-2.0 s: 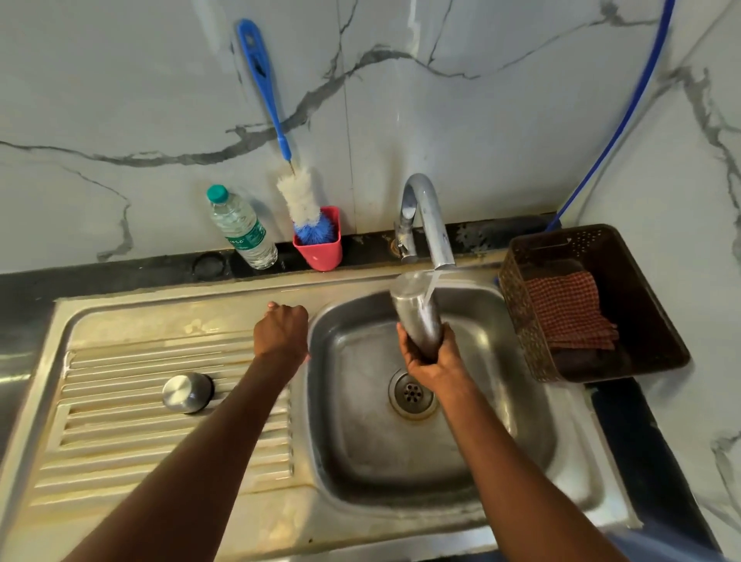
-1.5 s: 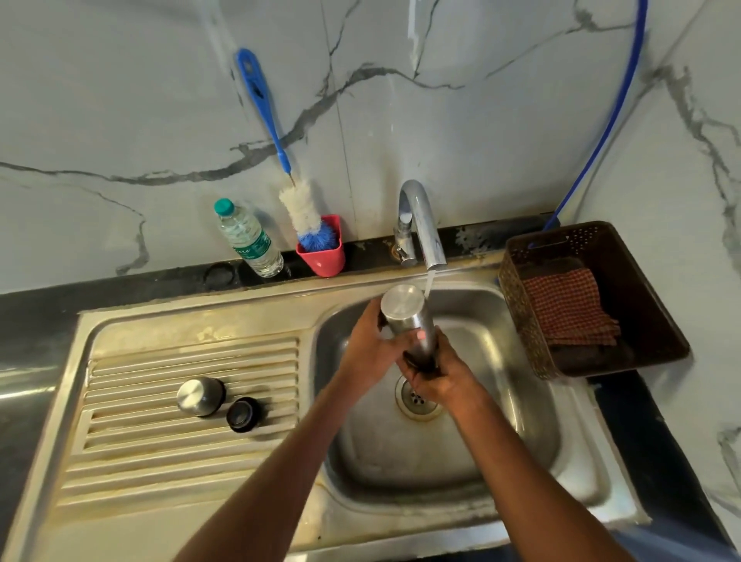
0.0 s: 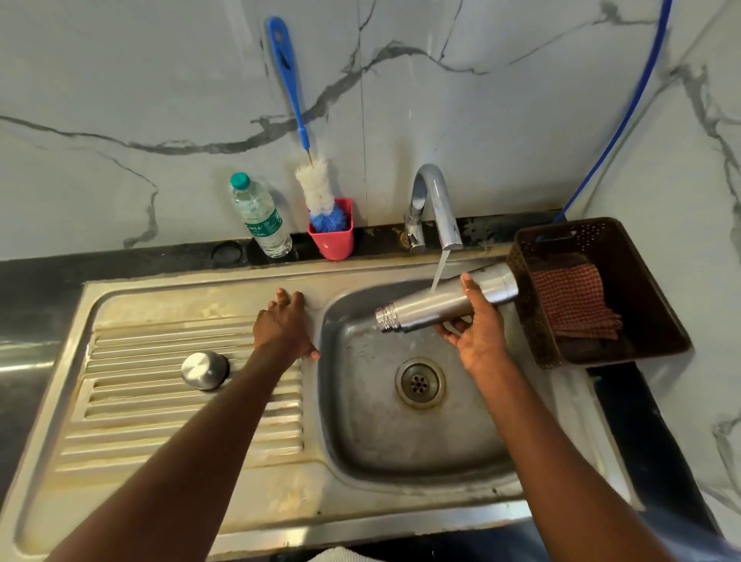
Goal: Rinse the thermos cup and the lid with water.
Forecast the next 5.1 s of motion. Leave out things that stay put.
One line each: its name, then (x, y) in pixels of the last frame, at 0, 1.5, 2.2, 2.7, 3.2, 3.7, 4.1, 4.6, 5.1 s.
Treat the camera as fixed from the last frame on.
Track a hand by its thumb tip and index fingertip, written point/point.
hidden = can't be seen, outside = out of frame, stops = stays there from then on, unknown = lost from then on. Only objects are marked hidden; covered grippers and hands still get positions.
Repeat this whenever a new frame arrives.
steel thermos bottle: (446, 300) (425, 317) (415, 287) (432, 306) (429, 302) (422, 310) (450, 331) (434, 326) (432, 326)
left hand: (318, 361)/(301, 302) (314, 358)/(300, 301) (313, 358)/(299, 301) (313, 358)/(299, 300) (311, 353)/(299, 299) (314, 358)/(300, 303) (385, 332)/(378, 342) (457, 323)/(432, 307) (388, 305)/(380, 299)
right hand: (460, 282)/(465, 286) (408, 334)/(430, 291) (398, 318)/(423, 271) (426, 283)/(444, 269) (417, 313)/(444, 281) (405, 324)/(433, 279) (470, 326)/(458, 333) (432, 359)/(465, 331) (414, 343)/(433, 309)

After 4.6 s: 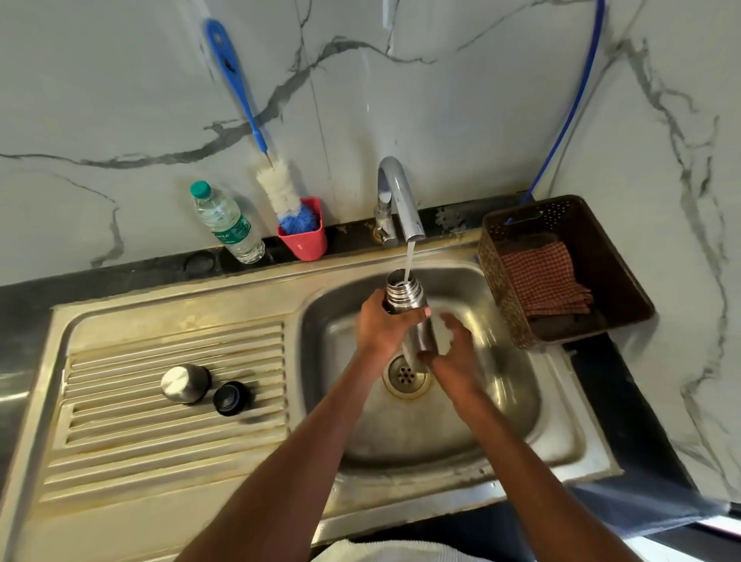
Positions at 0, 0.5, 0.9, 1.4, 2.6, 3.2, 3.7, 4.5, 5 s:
steel thermos bottle: (410, 317) (409, 317) (415, 304) (408, 355) (454, 313) (419, 336) (322, 375) (330, 340) (65, 343)
left hand: (432, 312)/(407, 299) (362, 301)/(355, 295) (343, 306)/(342, 308) (357, 248)/(360, 256) (347, 274)/(358, 275) (301, 364)/(305, 351) (339, 414)/(306, 353) (150, 359)/(142, 336) (81, 456)/(63, 419)
right hand: (411, 350)/(443, 319) (393, 336)/(409, 301) (397, 329)/(409, 288) (410, 334)/(411, 341) (434, 314)/(408, 333) (407, 341)/(383, 365) (351, 369)/(340, 421) (287, 354)/(333, 325) outside/(56, 328)

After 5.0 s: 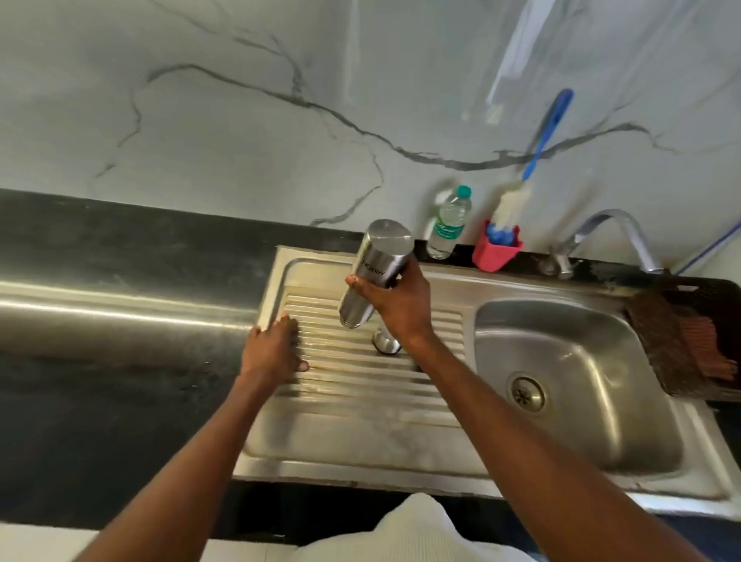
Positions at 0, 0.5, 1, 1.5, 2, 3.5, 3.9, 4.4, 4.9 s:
steel thermos bottle: (374, 271) (333, 283) (335, 282) (335, 289) stops
steel thermos cup: (387, 341) (387, 341) (387, 341) (388, 337) (450, 308) (579, 313) (585, 319) (575, 324) (562, 314)
left hand: (309, 367)/(298, 333) (302, 354)/(297, 330) (305, 360)/(296, 332) (371, 371)/(368, 354) (400, 346)/(402, 339) (577, 264)/(581, 276) (581, 274)/(570, 273) (483, 340)/(474, 303) (473, 337)/(474, 298)
right hand: (350, 282)/(383, 258) (303, 297)/(342, 269) (312, 313)/(346, 273) (382, 358)/(386, 316) (434, 315)/(464, 300) (569, 323)/(590, 299) (574, 330)/(591, 303) (570, 340)/(577, 308) (575, 302)/(557, 313)

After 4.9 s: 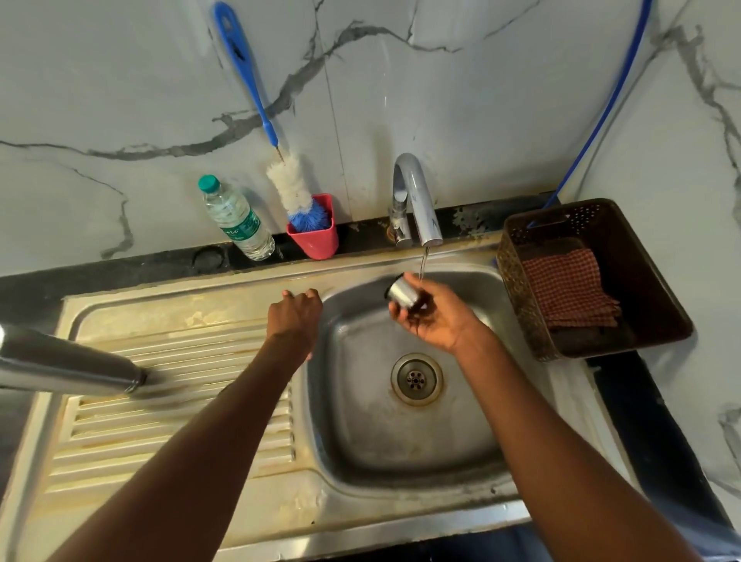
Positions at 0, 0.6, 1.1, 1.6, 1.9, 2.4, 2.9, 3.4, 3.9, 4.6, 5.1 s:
steel thermos cup: (405, 293) (411, 294) (420, 300) (412, 299) (409, 309) (401, 308) (417, 292) (429, 312) (428, 319) (414, 290) (430, 303)
right hand: (405, 280)/(396, 295) (405, 318)/(401, 273) (430, 282)/(401, 303) (418, 285)/(392, 301) (407, 297)/(410, 293) (395, 325)/(403, 287) (406, 308)/(418, 272) (414, 338)/(444, 285) (420, 309)/(433, 302) (419, 279)/(410, 284) (412, 322)/(440, 284)

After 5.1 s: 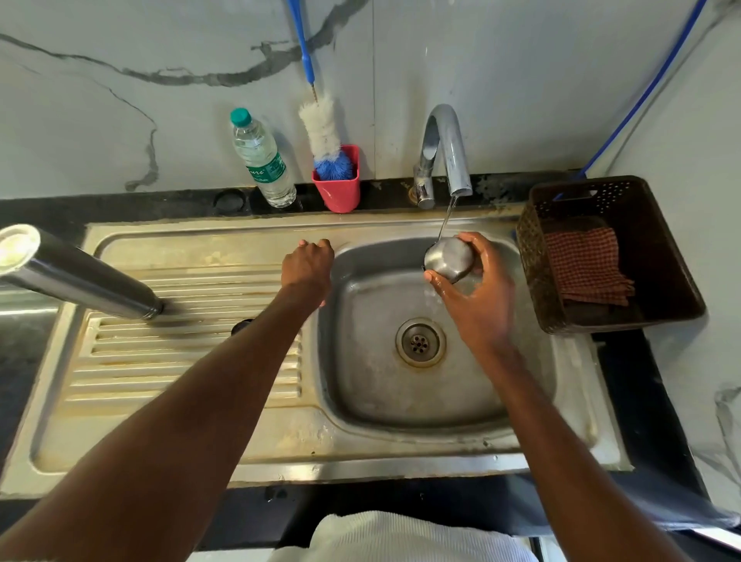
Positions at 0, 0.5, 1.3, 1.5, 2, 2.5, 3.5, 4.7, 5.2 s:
steel thermos cup: (448, 260) (440, 291) (384, 313) (293, 305) (187, 297) (194, 306) stops
black thermos stopper lid: (241, 327) (241, 327) (241, 327) (241, 327) (241, 327) (241, 327) (437, 256) (442, 258) (428, 260)
left hand: (317, 297)/(317, 253) (319, 300)/(317, 254) (271, 291)/(262, 275) (175, 357)/(172, 337) (165, 368)/(140, 350) (166, 369)/(139, 349) (304, 326)/(306, 260) (297, 300)/(302, 256) (296, 300)/(302, 258)
right hand: (429, 276)/(460, 241) (420, 303)/(451, 268) (360, 332)/(384, 293) (266, 329)/(289, 286) (167, 312)/(174, 280) (193, 334)/(214, 285) (412, 270)/(439, 246) (445, 244)/(430, 253) (433, 256)/(425, 258)

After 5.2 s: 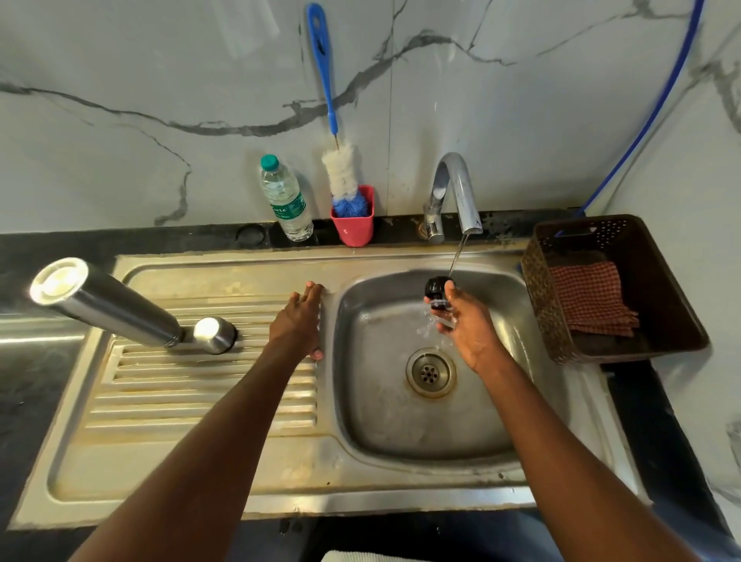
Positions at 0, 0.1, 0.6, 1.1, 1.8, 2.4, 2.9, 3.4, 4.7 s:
black thermos stopper lid: (439, 292) (444, 296) (450, 292) (453, 286) (449, 271) (437, 293) (448, 311) (457, 332) (457, 335)
left hand: (312, 330)/(318, 289) (312, 328)/(318, 288) (313, 333)/(319, 289) (314, 329)/(319, 290) (315, 331)/(320, 291) (316, 332)/(319, 290) (317, 336)/(318, 292) (424, 264)/(413, 246) (353, 345)/(356, 326)
right hand: (444, 288)/(436, 289) (443, 293)/(448, 285) (457, 283)/(428, 296) (441, 301)/(457, 278) (436, 281)/(449, 255) (425, 309)/(438, 283) (435, 326)/(456, 291) (460, 313)/(459, 321) (445, 346)/(462, 323)

